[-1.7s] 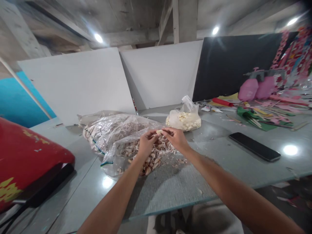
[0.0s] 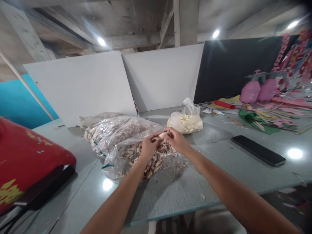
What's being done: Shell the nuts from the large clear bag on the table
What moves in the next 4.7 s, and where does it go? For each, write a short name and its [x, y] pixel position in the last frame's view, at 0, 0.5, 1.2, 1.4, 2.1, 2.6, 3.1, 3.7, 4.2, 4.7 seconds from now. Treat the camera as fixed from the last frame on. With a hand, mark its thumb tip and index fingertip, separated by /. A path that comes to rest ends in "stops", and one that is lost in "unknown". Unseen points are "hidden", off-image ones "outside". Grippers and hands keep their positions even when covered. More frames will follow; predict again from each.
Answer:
left hand: [164, 137]/[162, 134] [156, 146]/[156, 148] [156, 146]/[158, 143] [159, 142]/[159, 139] [160, 144]/[159, 141] [158, 140]/[155, 140] [160, 143]/[157, 141] [160, 142]/[157, 142] [160, 142]/[156, 142] [155, 140]/[155, 136]
right hand: [166, 136]/[163, 136] [182, 114]/[179, 112] [163, 140]/[163, 143] [162, 141]/[162, 145] [161, 145]/[162, 142] [157, 140]/[158, 137] [159, 142]/[160, 138] [158, 143]/[160, 137] [158, 141]/[160, 139] [158, 141]/[158, 142]

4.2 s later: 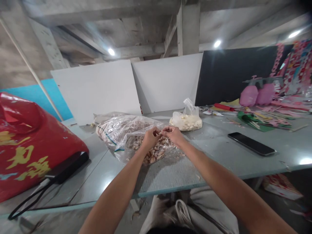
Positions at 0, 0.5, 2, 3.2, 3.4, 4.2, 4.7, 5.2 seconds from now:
left hand: [162, 134]/[159, 134] [158, 133]/[158, 130] [161, 135]/[160, 133] [162, 128]/[165, 137] stops
right hand: [161, 132]/[163, 131] [161, 133]/[160, 134] [162, 133]/[163, 134] [164, 129]/[165, 134] [163, 130]/[165, 132] [164, 128]/[164, 133] [164, 126]/[163, 132] [165, 124]/[164, 133]

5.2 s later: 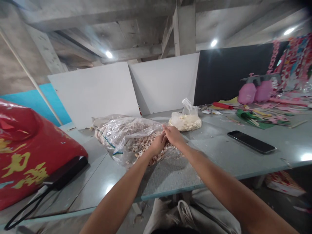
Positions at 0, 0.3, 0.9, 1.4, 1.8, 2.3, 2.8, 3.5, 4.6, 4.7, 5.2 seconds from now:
small nut or garlic clove with brownish skin: [164, 131] [166, 131] [167, 131] [165, 127] [157, 128] [162, 130] [163, 130] [162, 130] [156, 128] [160, 128] [161, 133]
left hand: [168, 135]/[169, 139] [169, 136]/[170, 141] [170, 135]/[171, 141] [165, 129]/[166, 134] [158, 129]/[158, 132] [163, 130]/[159, 132] [163, 130]/[160, 134] [162, 130]/[159, 132] [157, 126]/[157, 131] [160, 128]/[160, 128] [162, 133]/[163, 133]
right hand: [163, 125]/[163, 134] [165, 121]/[164, 133] [169, 118]/[166, 129] [168, 121]/[165, 128] [163, 127]/[163, 133] [162, 129]/[165, 136] [161, 130]/[166, 137] [162, 129]/[164, 134] [163, 128]/[162, 132] [163, 129]/[162, 133] [162, 132]/[161, 136]

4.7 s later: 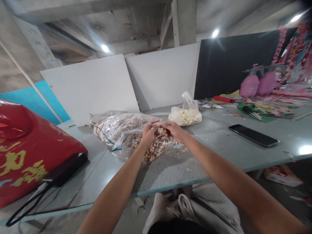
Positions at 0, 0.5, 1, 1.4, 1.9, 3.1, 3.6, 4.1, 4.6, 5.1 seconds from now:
left hand: [160, 124]/[159, 123] [162, 128]/[162, 128] [162, 130]/[162, 132] [160, 125]/[158, 124] [164, 131]/[161, 129] [162, 129]/[161, 128] [161, 127]/[160, 129] [160, 127]/[159, 129] [159, 128]/[160, 128] [160, 130]/[160, 129]
right hand: [162, 124]/[162, 129] [161, 127]/[160, 131] [162, 130]/[162, 133] [167, 122]/[170, 126] [162, 126]/[163, 126] stops

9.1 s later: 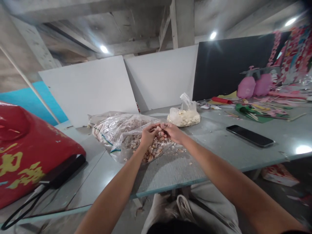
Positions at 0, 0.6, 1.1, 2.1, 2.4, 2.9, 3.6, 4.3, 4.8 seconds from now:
left hand: [161, 129]/[160, 125] [161, 130]/[159, 129] [161, 131]/[160, 130] [161, 131]/[159, 131] [161, 132]/[161, 131] [161, 132]/[159, 132] [159, 128]/[154, 128] [164, 133]/[161, 130] [157, 126]/[157, 130]
right hand: [160, 125]/[159, 129] [161, 128]/[158, 128] [162, 131]/[160, 131] [160, 131]/[160, 130] [160, 132]/[161, 130] [161, 131]/[159, 131] [162, 125]/[162, 124] [160, 127]/[161, 125] [160, 129]/[160, 130]

